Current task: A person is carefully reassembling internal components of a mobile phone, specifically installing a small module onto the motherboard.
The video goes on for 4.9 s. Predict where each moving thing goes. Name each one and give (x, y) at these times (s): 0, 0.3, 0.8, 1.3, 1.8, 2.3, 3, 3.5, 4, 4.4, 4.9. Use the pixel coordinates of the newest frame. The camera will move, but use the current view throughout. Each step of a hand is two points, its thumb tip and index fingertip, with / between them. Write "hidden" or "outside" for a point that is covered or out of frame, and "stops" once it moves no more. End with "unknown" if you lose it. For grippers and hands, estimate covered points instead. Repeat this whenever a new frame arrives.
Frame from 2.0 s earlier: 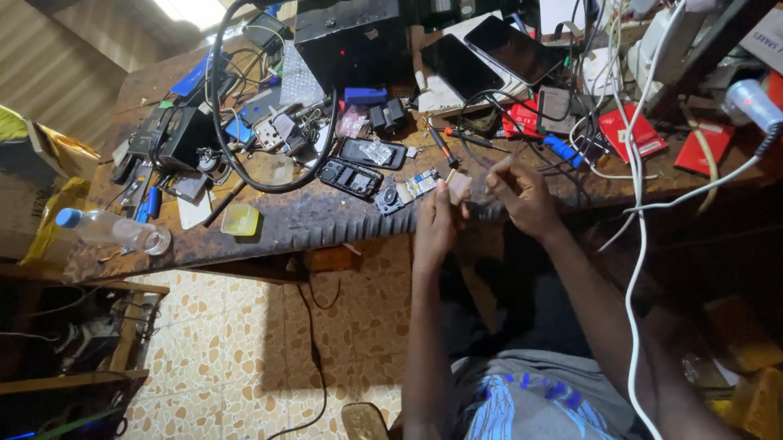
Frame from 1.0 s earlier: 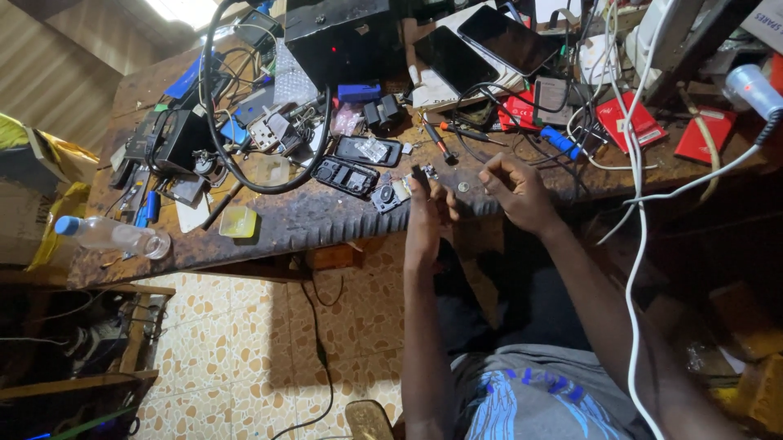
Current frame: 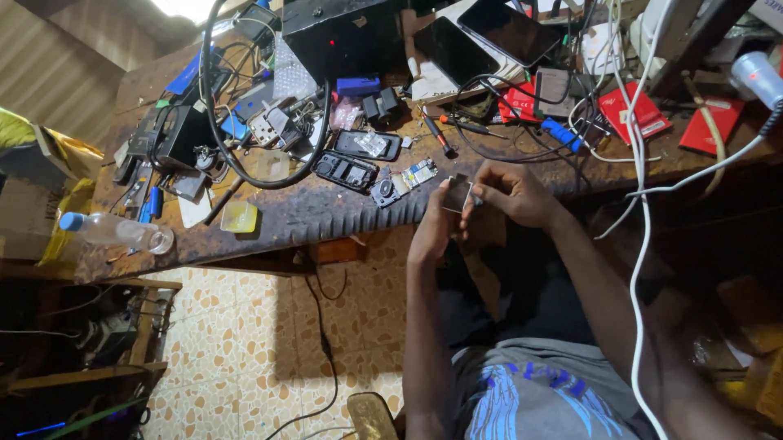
small white-edged phone LCD screen: (456, 196) (459, 194) (449, 187) (450, 183) (444, 182) (455, 183) stops
left hand: (447, 177)/(473, 204) (452, 180)/(478, 200) (436, 185)/(473, 195) (448, 190)/(460, 166) (453, 191)/(443, 167) (465, 194)/(446, 172) (472, 197)/(447, 171) stops
right hand: (470, 182)/(476, 194) (470, 189)/(477, 198) (475, 180)/(479, 188) (487, 159)/(489, 168) (486, 158)/(489, 166) (489, 155)/(493, 169) (469, 184)/(479, 192) stops

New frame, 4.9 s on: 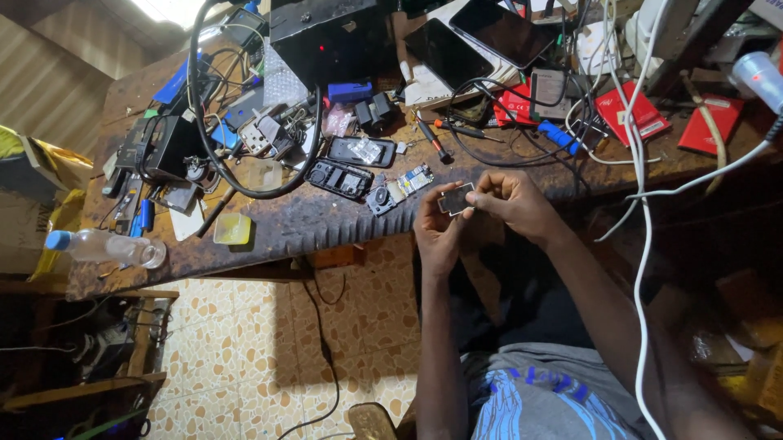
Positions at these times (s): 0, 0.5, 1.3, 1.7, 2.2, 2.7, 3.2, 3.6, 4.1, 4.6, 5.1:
left hand: (471, 209)/(448, 185) (471, 209)/(449, 185) (464, 205)/(449, 183) (460, 202)/(445, 179) (454, 199)/(440, 178) (454, 196)/(437, 174) (466, 194)/(445, 172) (474, 203)/(449, 170) (472, 204)/(452, 169) (460, 196)/(452, 173) (453, 193)/(457, 175)

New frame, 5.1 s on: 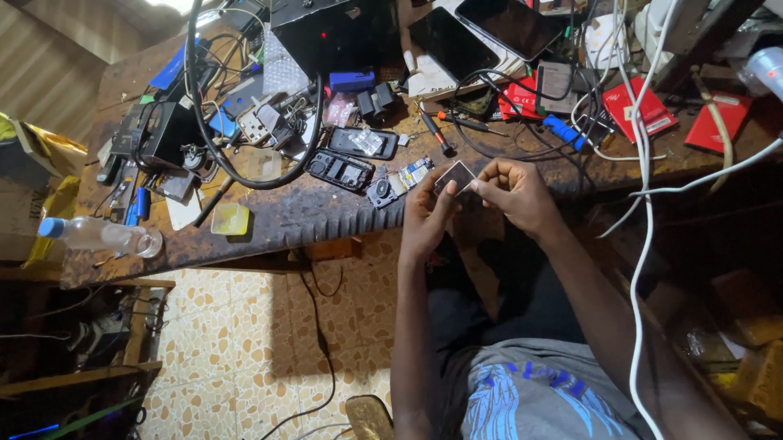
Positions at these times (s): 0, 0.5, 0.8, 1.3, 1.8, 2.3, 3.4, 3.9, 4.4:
right hand: (475, 187)/(475, 189) (472, 186)/(474, 188) (473, 185)/(475, 187) (473, 186)/(475, 187) (473, 179)/(475, 181) (473, 181)/(476, 183) (460, 178)/(467, 186) stops

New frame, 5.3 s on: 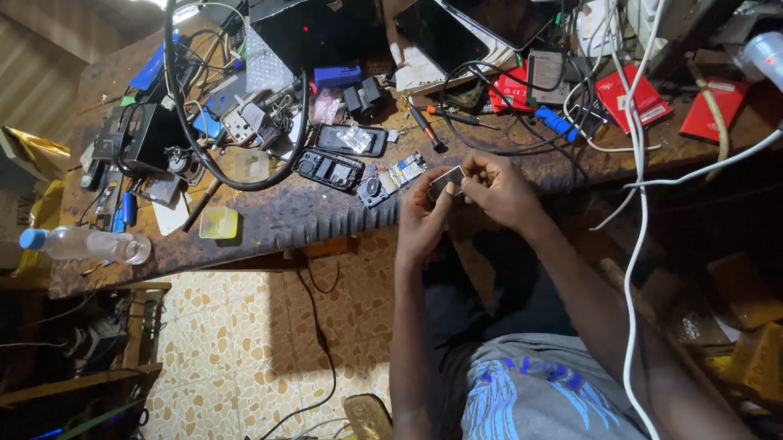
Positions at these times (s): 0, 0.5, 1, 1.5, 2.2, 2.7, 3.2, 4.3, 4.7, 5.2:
left hand: (451, 186)/(456, 170) (443, 177)/(447, 161) (448, 176)/(449, 157) (438, 179)/(450, 160) (435, 181)/(447, 163) (430, 178)/(440, 164) (436, 178)/(445, 164) (432, 181)/(447, 161) (447, 186)/(447, 158) (440, 182)/(445, 164)
right hand: (461, 179)/(464, 185) (490, 164)/(488, 149) (490, 183)/(481, 182) (472, 193)/(465, 197) (469, 197)/(462, 198) (470, 176)/(471, 153) (443, 187)/(449, 176) (440, 187)/(446, 177) (440, 166)/(438, 175) (453, 165)/(451, 179)

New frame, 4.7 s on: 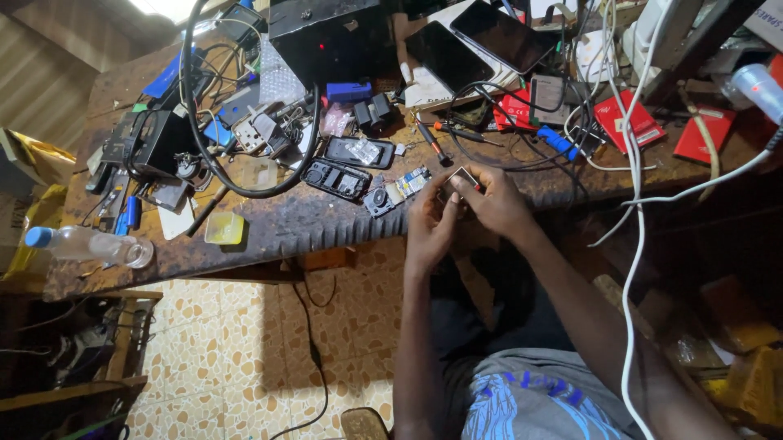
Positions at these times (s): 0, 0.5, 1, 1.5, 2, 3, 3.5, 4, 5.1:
left hand: (456, 197)/(457, 170) (449, 193)/(454, 176) (452, 195)/(459, 176) (441, 199)/(459, 173) (440, 193)/(453, 170) (468, 198)/(454, 175) stops
right hand: (449, 178)/(447, 186) (462, 177)/(460, 191) (453, 191)/(466, 195) (452, 206)/(462, 191) (470, 180)/(469, 180) (468, 184)/(471, 175) (459, 194)/(464, 189) (462, 189)/(464, 193) (458, 181)/(466, 195)

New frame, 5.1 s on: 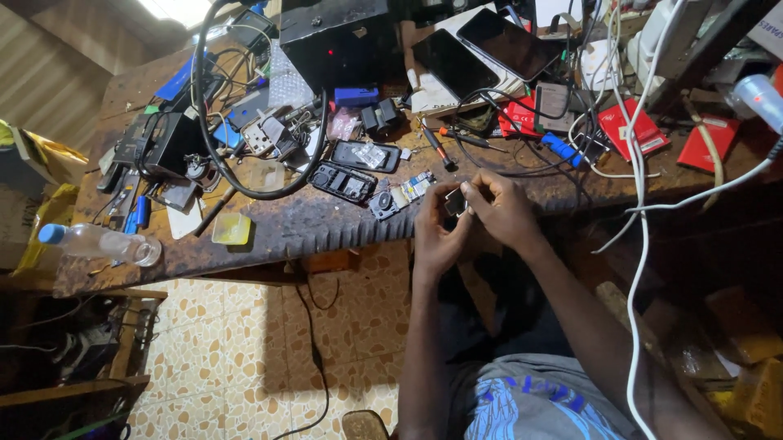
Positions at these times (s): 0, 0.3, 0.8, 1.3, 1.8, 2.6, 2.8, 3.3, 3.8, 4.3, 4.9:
small white-edged phone LCD screen: (455, 202) (457, 200) (464, 203) (456, 199) (453, 196) (457, 198) (461, 200) (470, 184) (468, 176) (465, 185) (462, 191)
clear protective film with red tab: hidden hidden (477, 206) (482, 193) (481, 187) hidden hidden hidden hidden hidden hidden
left hand: (471, 206)/(457, 184) (458, 198)/(457, 187) (466, 185)/(461, 193) (434, 192)/(442, 180) (455, 193)/(442, 169) (445, 185)/(441, 193) (440, 186)/(443, 194) (375, 215)/(395, 223) (333, 216)/(329, 208) (427, 193)/(428, 177) (443, 199)/(445, 174)
right hand: (464, 186)/(471, 200) (468, 187)/(477, 200) (475, 188)/(479, 205) (500, 171)/(493, 190) (494, 161)/(490, 174) (462, 221)/(463, 180) (466, 215)/(462, 181) (470, 200)/(474, 169) (467, 193)/(476, 164) (466, 201)/(466, 170) (466, 206)/(463, 175)

